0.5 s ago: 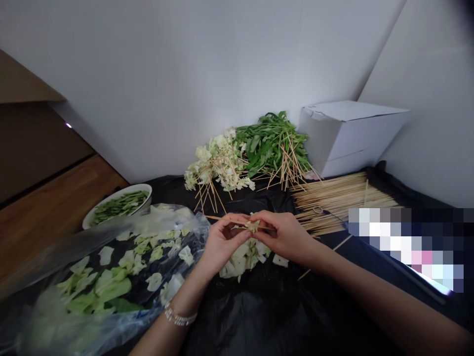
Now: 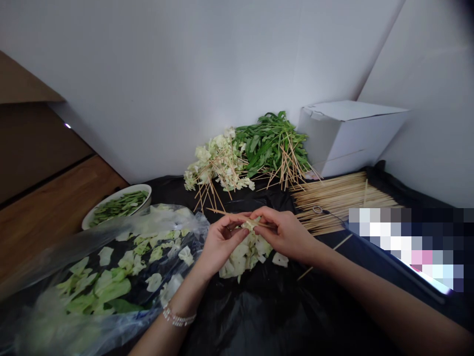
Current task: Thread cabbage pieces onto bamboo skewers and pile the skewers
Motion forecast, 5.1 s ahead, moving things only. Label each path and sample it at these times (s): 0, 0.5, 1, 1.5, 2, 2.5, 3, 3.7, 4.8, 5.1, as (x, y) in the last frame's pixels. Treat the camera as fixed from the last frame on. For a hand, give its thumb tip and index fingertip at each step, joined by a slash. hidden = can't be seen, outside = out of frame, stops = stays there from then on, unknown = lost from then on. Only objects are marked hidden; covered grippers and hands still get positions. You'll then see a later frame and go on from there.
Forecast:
bamboo skewer: (258, 223) (257, 225) (256, 227) (257, 227) (257, 229) (259, 227) (266, 212) (256, 218) stops
folded pale cabbage piece: (250, 225) (247, 227) (250, 225) (250, 228) (251, 227) (247, 227) (224, 209) (218, 209) (222, 209) (223, 210)
left hand: (251, 231)/(249, 224) (244, 231)/(244, 212) (251, 230)/(244, 211) (253, 232)/(248, 211) (248, 231)/(244, 210) (236, 230)/(237, 210) (225, 215)/(219, 208) (224, 215)/(216, 210) (226, 215)/(220, 216) (228, 215)/(223, 213)
right hand: (255, 230)/(250, 224) (257, 230)/(253, 228) (247, 241)/(245, 216) (257, 229)/(248, 224) (257, 230)/(247, 219) (262, 232)/(254, 226) (269, 216)/(270, 219) (263, 221)/(255, 220) (269, 225)/(257, 223) (268, 226)/(257, 226)

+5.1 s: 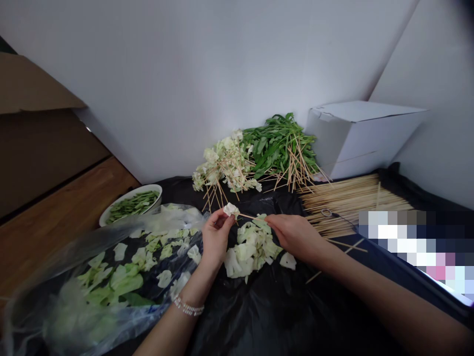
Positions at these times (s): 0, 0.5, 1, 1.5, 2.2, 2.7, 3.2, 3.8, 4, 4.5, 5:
bamboo skewer: (267, 221) (267, 226) (269, 213) (271, 210) (272, 208) (271, 215) (266, 234) (260, 243) (260, 245) (271, 218) (271, 236)
folded pale cabbage piece: (231, 211) (247, 216) (258, 208) (260, 205) (260, 203) (262, 209) (249, 236) (253, 247) (252, 249) (258, 215) (259, 240)
large white cabbage piece: hidden hidden (245, 256) (234, 242) (235, 229) (253, 220) (246, 228) (245, 219) (242, 218) (232, 214) (247, 228)
left hand: (236, 216)/(231, 213) (251, 225)/(247, 218) (241, 220)/(240, 220) (234, 229)/(241, 217) (236, 223)/(233, 223) (254, 227)/(250, 217) (261, 239)/(253, 229) (244, 222)/(248, 211) (244, 220)/(243, 212) (235, 214)/(230, 213) (258, 233)/(246, 229)
right hand: (276, 227)/(265, 227) (269, 230)/(261, 231) (274, 216)/(269, 216) (275, 213)/(270, 213) (276, 211)/(270, 212) (264, 226)/(266, 227) (259, 237)/(261, 239) (265, 240)/(248, 228) (264, 238)/(249, 229) (268, 221)/(262, 215) (261, 236)/(258, 230)

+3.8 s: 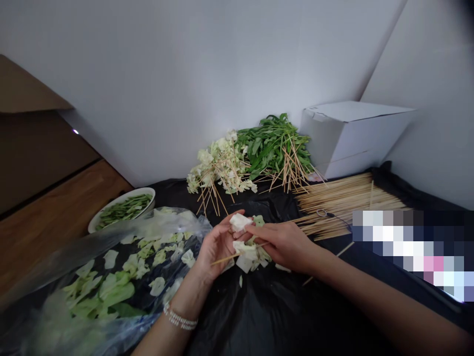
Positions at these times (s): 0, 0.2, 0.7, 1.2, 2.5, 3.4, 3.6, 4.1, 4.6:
bamboo skewer: (256, 246) (255, 248) (266, 220) (267, 239) (266, 247) (261, 217) (260, 219) stops
folded pale cabbage piece: (248, 250) (247, 253) (253, 217) (255, 243) (258, 253) (248, 215) stops
large white cabbage piece: (240, 222) (237, 221) (226, 217) (242, 231) (247, 232) (219, 216) stops
left hand: (239, 225)/(243, 214) (239, 223)/(238, 215) (230, 217)/(225, 216) (253, 236)/(241, 232) (252, 237)/(247, 227) (225, 216)/(220, 216) stops
right hand: (261, 243)/(243, 231) (260, 241)/(244, 232) (263, 224)/(258, 217) (257, 239)/(254, 233) (261, 234)/(257, 235) (265, 224)/(258, 221) (265, 225)/(257, 224) stops

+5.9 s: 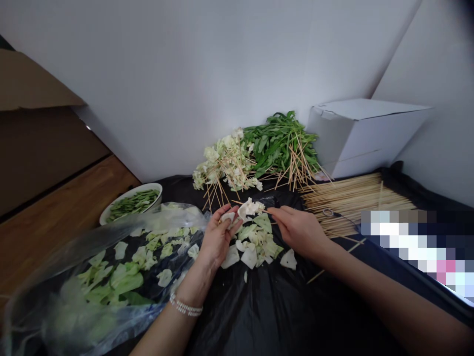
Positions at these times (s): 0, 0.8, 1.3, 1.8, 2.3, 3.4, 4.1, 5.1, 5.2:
large white cabbage piece: (247, 209) (245, 212) (243, 214) (242, 216) (243, 216) (245, 215) (247, 215) (251, 199) (250, 203)
white cabbage piece: (227, 219) (222, 210) (221, 210) (218, 210) (223, 211) (224, 211) (237, 217) (244, 200) (243, 204)
left hand: (234, 218)/(230, 207) (228, 212)/(223, 202) (228, 212)/(223, 206) (229, 211)/(223, 210) (230, 212)/(225, 213) (227, 211)/(222, 213) (235, 217)/(231, 217) (231, 213)/(231, 215) (227, 210)/(225, 212)
right hand: (277, 217)/(268, 214) (276, 220)/(264, 215) (274, 223)/(263, 217) (273, 223)/(261, 218) (273, 224)/(262, 220) (273, 225)/(261, 220) (273, 227)/(262, 225) (279, 214)/(268, 211) (277, 216)/(266, 212)

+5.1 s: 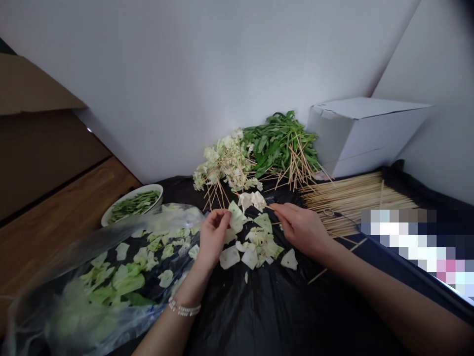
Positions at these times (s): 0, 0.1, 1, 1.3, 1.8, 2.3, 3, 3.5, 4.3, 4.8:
bamboo skewer: (270, 208) (268, 210) (267, 219) (267, 219) (270, 207) (272, 209) (271, 210) stops
folded pale cabbage piece: (259, 202) (256, 204) (253, 213) (254, 214) (261, 202) (261, 203) stops
large white cabbage piece: (251, 200) (250, 204) (247, 212) (247, 213) (252, 200) (252, 201) (251, 201) (250, 202) (249, 200) (247, 199)
white cabbage piece: (244, 201) (243, 205) (239, 214) (240, 215) (247, 199) (247, 199) (246, 199) (245, 200) stops
light green cabbage piece: (236, 215) (230, 210) (228, 205) (232, 206) (246, 189) (245, 191) (245, 192) (244, 192) (241, 189) (242, 187)
small white cabbage scrap: hidden hidden hidden hidden hidden hidden hidden (252, 226) (242, 216) (249, 222)
left hand: (232, 213)/(231, 215) (227, 211)/(225, 212) (225, 210)/(223, 210) (229, 212)/(227, 210) (241, 218)/(240, 206) (262, 244)/(264, 237) (249, 226)/(247, 213) (248, 233)/(251, 224) (244, 220)/(239, 215) (253, 229)/(245, 222)
right hand: (279, 215)/(268, 211) (278, 217)/(267, 213) (277, 224)/(265, 222) (275, 224)/(265, 222) (279, 214)/(270, 213) (278, 213)/(272, 214) (277, 213)/(271, 215) (277, 215)/(271, 215) (276, 215)/(267, 215) (271, 219)/(266, 220)

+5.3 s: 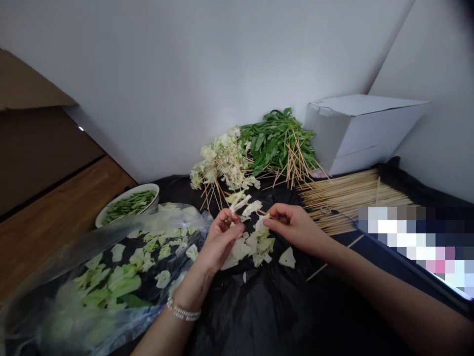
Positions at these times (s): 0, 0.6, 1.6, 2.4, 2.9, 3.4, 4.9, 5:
bamboo skewer: (264, 215) (265, 218) (261, 219) (262, 219) (262, 218) (262, 219) (263, 227) (264, 227)
folded pale cabbage piece: (253, 208) (250, 212) (249, 215) (250, 215) (250, 217) (250, 218) (256, 222) (255, 220)
large white cabbage piece: (243, 203) (239, 209) (241, 214) (242, 213) (241, 216) (241, 217) (251, 223) (250, 222)
white cabbage piece: (238, 204) (234, 208) (236, 216) (236, 215) (236, 216) (235, 217) (246, 226) (246, 225)
light green cabbage piece: (236, 197) (235, 201) (232, 208) (233, 207) (232, 212) (231, 214) (248, 217) (248, 215)
small white cabbage scrap: (261, 223) (256, 226) (221, 206) (222, 209) (224, 211) (225, 212) (242, 224) (243, 222)
left hand: (246, 226)/(238, 221) (258, 231)/(254, 225) (223, 210)/(220, 207) (221, 208)/(217, 207) (223, 210)/(220, 209) (225, 210)/(221, 209) (241, 221)/(239, 219) (241, 220)/(241, 218)
right hand: (264, 223)/(267, 225) (261, 227)/(261, 224) (265, 223)/(257, 224) (266, 223)/(257, 224) (268, 221)/(259, 221) (267, 223)/(258, 224) (263, 228)/(261, 239) (262, 228)/(259, 239)

